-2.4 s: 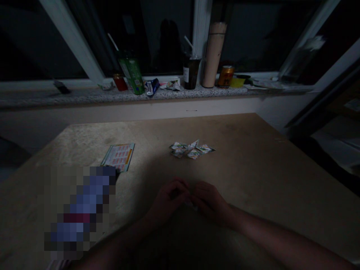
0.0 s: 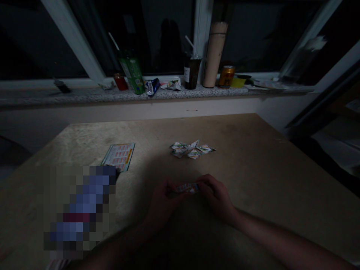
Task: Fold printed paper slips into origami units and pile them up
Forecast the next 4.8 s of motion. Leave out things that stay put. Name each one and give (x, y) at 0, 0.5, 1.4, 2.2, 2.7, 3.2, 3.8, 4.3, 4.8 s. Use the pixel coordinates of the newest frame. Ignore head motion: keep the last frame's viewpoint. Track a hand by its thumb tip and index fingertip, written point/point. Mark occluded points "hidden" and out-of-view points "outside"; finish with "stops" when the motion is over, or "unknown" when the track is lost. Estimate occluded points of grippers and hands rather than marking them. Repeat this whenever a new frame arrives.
folded printed paper origami unit: (188, 188) (186, 189) (187, 190) (189, 194) (192, 198) (188, 197) (190, 189) (193, 193) (191, 190)
left hand: (189, 193)/(175, 191) (186, 194)/(177, 186) (187, 190)/(179, 182) (191, 196)/(187, 213) (187, 193)/(185, 209) (193, 198)/(187, 214) (188, 190)/(186, 208) (184, 188)/(185, 208) (182, 185)/(185, 207)
right hand: (200, 183)/(197, 186) (190, 196)/(189, 187) (190, 191)/(191, 195) (191, 192)/(193, 207) (192, 194)/(195, 206) (190, 195)/(194, 208) (194, 186)/(196, 198) (191, 198)/(191, 203) (192, 190)/(197, 203)

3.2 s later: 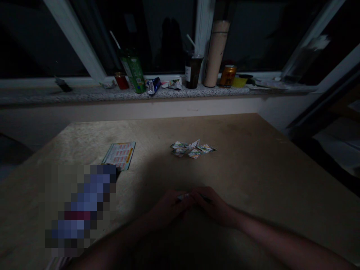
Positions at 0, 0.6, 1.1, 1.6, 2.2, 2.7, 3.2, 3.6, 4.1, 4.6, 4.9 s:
folded printed paper origami unit: (188, 197) (190, 188) (193, 192) (191, 190) (191, 196) (188, 189) (188, 187) (189, 185) (189, 183) (188, 184) (190, 178)
left hand: (194, 198)/(187, 213) (189, 189)/(186, 207) (184, 187)/(185, 207) (182, 185)/(186, 206) (190, 193)/(193, 203) (189, 189)/(188, 198) (186, 187)/(192, 184) (180, 179)/(189, 197) (178, 177)/(188, 180) (172, 174)/(186, 175) (177, 176)/(180, 171)
right hand: (191, 195)/(195, 208) (194, 186)/(197, 197) (191, 197)/(191, 202) (193, 189)/(197, 202) (193, 191)/(197, 202) (192, 190)/(198, 204) (194, 188)/(196, 200) (200, 180)/(204, 195) (201, 177)/(196, 188) (204, 175)/(193, 181) (205, 174)/(196, 177)

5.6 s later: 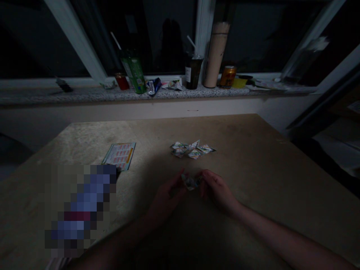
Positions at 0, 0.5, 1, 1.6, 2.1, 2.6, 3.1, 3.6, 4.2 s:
folded printed paper origami unit: (190, 182) (189, 182) (188, 182) (185, 182) (187, 183) (186, 183) (188, 180) (194, 180) (214, 157)
left hand: (185, 189)/(184, 171) (187, 190)/(182, 171) (185, 189)/(184, 175) (181, 186)/(182, 176) (181, 187)/(183, 178) (182, 189)/(179, 171) (181, 186)/(182, 173) (183, 185)/(188, 179) (202, 162)/(211, 161)
right hand: (204, 173)/(196, 178) (202, 173)/(200, 181) (200, 175)/(199, 184) (194, 184)/(194, 186) (194, 188)/(194, 186) (196, 188)/(195, 186) (200, 182)/(198, 180) (203, 180)/(201, 179) (223, 158)/(219, 157)

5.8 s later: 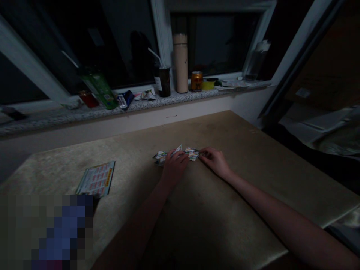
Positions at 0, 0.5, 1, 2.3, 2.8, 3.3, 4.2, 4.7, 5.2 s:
printed paper slip: (97, 180) (97, 180) (97, 180) (97, 180) (97, 180) (97, 180) (96, 185) (92, 186) (115, 188)
left hand: (187, 161)/(191, 159) (186, 161)/(191, 159) (187, 167)/(193, 163) (153, 206)/(145, 190) (134, 209)/(127, 198) (125, 200)/(121, 194) (130, 199)/(112, 188) (129, 199)/(111, 186) (143, 210)/(143, 188)
right hand: (201, 156)/(199, 154) (203, 154)/(201, 153) (203, 155)/(202, 155) (156, 204)/(145, 188) (133, 201)/(125, 196) (121, 195)/(106, 188) (119, 192)/(108, 194) (116, 193)/(103, 194) (141, 190)/(129, 191)

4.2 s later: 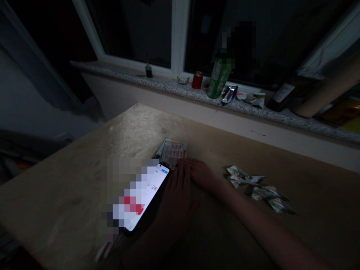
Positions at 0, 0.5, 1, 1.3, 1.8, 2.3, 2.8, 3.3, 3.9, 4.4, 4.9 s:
printed paper slip: (174, 154) (174, 154) (193, 172) (209, 188) (230, 210) (254, 240) (267, 242) (262, 229) (260, 230) stops
left hand: (202, 193)/(189, 169) (203, 194)/(191, 168) (219, 221)/(226, 198) (225, 236)/(239, 221) (231, 250)/(249, 242) (224, 255)/(253, 244) (242, 252)/(256, 232) (244, 241)/(263, 220) outside/(265, 246) outside/(266, 244) outside/(267, 244)
right hand: (184, 173)/(176, 167) (184, 172)/(175, 166) (211, 191)/(199, 182) (228, 217)/(218, 200) (243, 246)/(236, 238) outside outside/(268, 262) (261, 223)/(255, 223) (262, 222)/(259, 221) (258, 223)/(252, 215) (256, 221)/(253, 216)

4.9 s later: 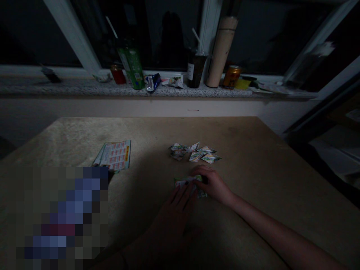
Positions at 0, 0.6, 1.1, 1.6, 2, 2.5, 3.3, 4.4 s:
left hand: (198, 230)/(200, 193) (197, 230)/(200, 192) (198, 230)/(199, 192) (200, 237)/(199, 192) (203, 234)/(198, 192) (200, 254)/(197, 200) (189, 246)/(189, 203) (190, 245)/(191, 203)
right hand: (195, 181)/(191, 178) (194, 180)/(190, 179) (194, 181)/(191, 179) (197, 188)/(190, 181) (210, 227)/(197, 200) (209, 226)/(197, 200) (205, 229)/(196, 200) (210, 216)/(198, 198)

